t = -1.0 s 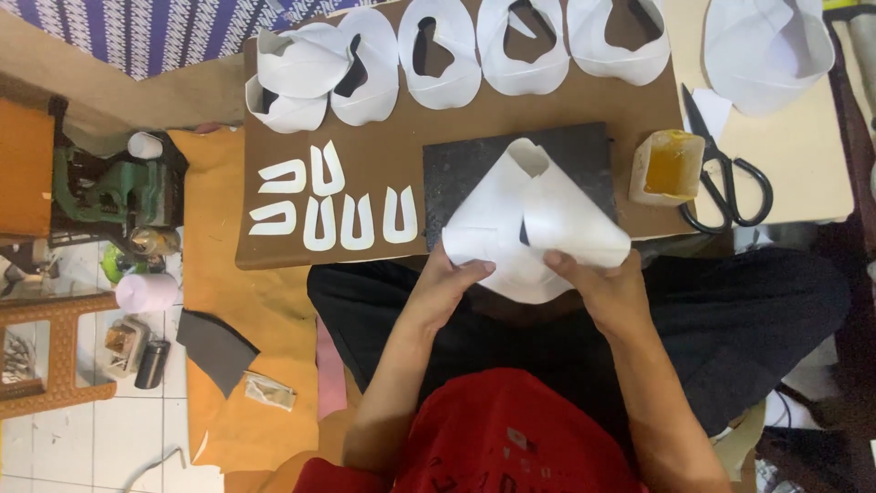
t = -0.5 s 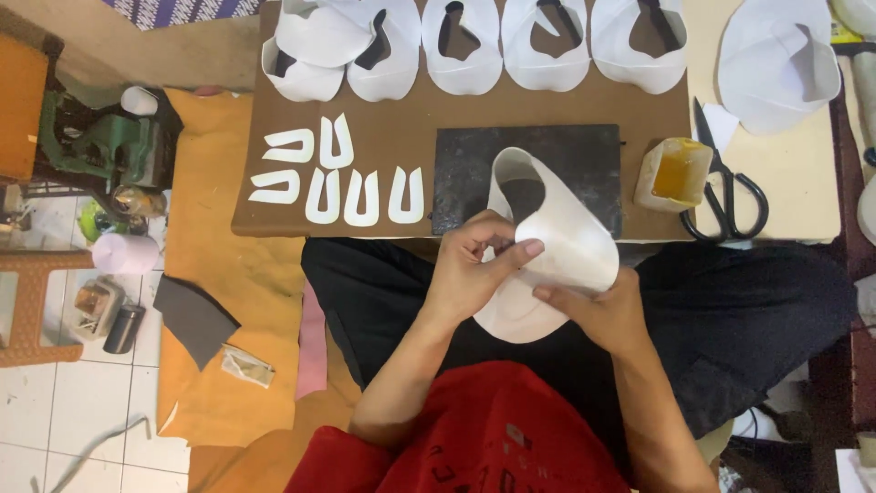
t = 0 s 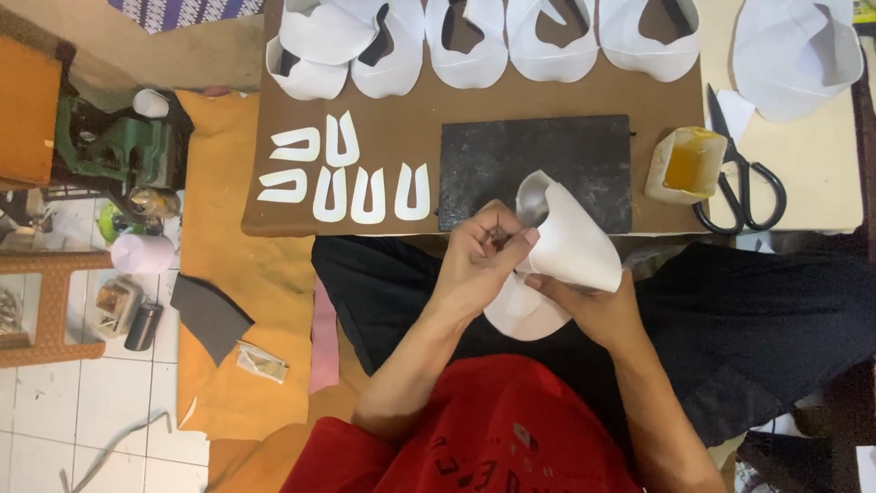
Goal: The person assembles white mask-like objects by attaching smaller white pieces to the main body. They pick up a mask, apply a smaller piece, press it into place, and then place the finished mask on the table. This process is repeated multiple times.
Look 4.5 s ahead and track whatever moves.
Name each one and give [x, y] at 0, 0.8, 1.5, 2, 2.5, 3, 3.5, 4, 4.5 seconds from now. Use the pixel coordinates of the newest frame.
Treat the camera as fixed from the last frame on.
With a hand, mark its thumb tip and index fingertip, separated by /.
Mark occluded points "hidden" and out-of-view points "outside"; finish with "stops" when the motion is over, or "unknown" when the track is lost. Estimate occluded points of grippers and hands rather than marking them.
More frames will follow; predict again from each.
white mask-like shoe upper: [554, 257] [560, 244] [571, 205] [589, 170] [596, 150] [592, 174] [563, 199] [582, 203] [803, 79]
left hand: [537, 233]/[528, 240] [553, 261]/[534, 252] [542, 227]/[528, 236] [548, 222]/[543, 226] [522, 214]/[522, 234] [491, 226]/[491, 234] [544, 228]/[548, 183] [540, 214]/[553, 191] [738, 79]/[733, 56]
right hand: [526, 277]/[556, 242] [540, 237]/[568, 211] [672, 156]/[574, 183] [556, 182]/[581, 177] [569, 161]/[602, 157] [595, 171]/[615, 150] [558, 230]/[577, 198] [615, 183]/[617, 163] outside

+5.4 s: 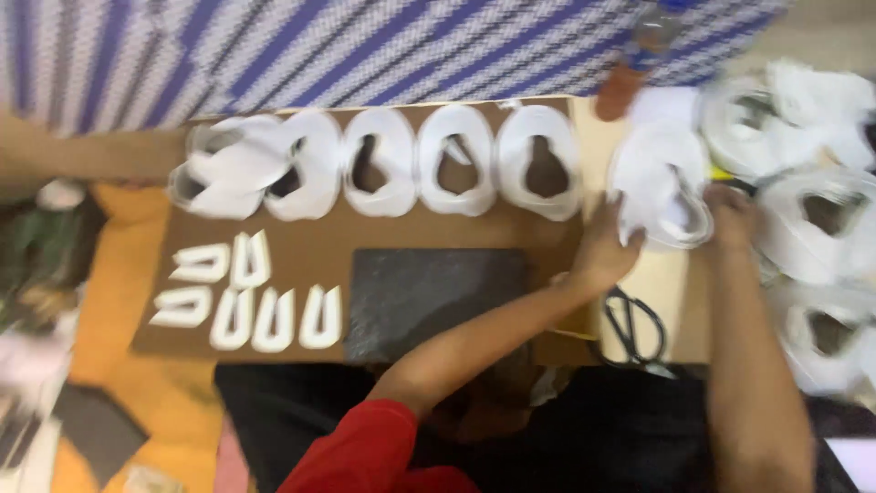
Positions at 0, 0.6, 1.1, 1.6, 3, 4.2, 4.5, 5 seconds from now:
white mask-like shoe upper: [660, 185] [526, 263] stops
white mask-like shoe upper: [238, 155] [251, 153] [308, 232] [431, 320] [430, 300] [433, 295] [453, 287] [455, 282]
small white U-shaped piece: [250, 260] [250, 260] [250, 260] [250, 260] [250, 260] [478, 397] [486, 415] [498, 408]
left hand: [637, 228]/[618, 198] [246, 159]/[229, 131] [342, 308]/[334, 280] [379, 309]/[412, 307] [250, 268]/[233, 261] [427, 377]/[430, 357] [439, 265]/[406, 244] [447, 270]/[416, 239]
right hand: [712, 189]/[715, 193] [679, 254]/[673, 250] [530, 302]/[462, 298] [471, 306]/[454, 310] [498, 303]/[499, 290] [457, 378]/[453, 361] [465, 413]/[468, 395] [499, 397]/[489, 378]

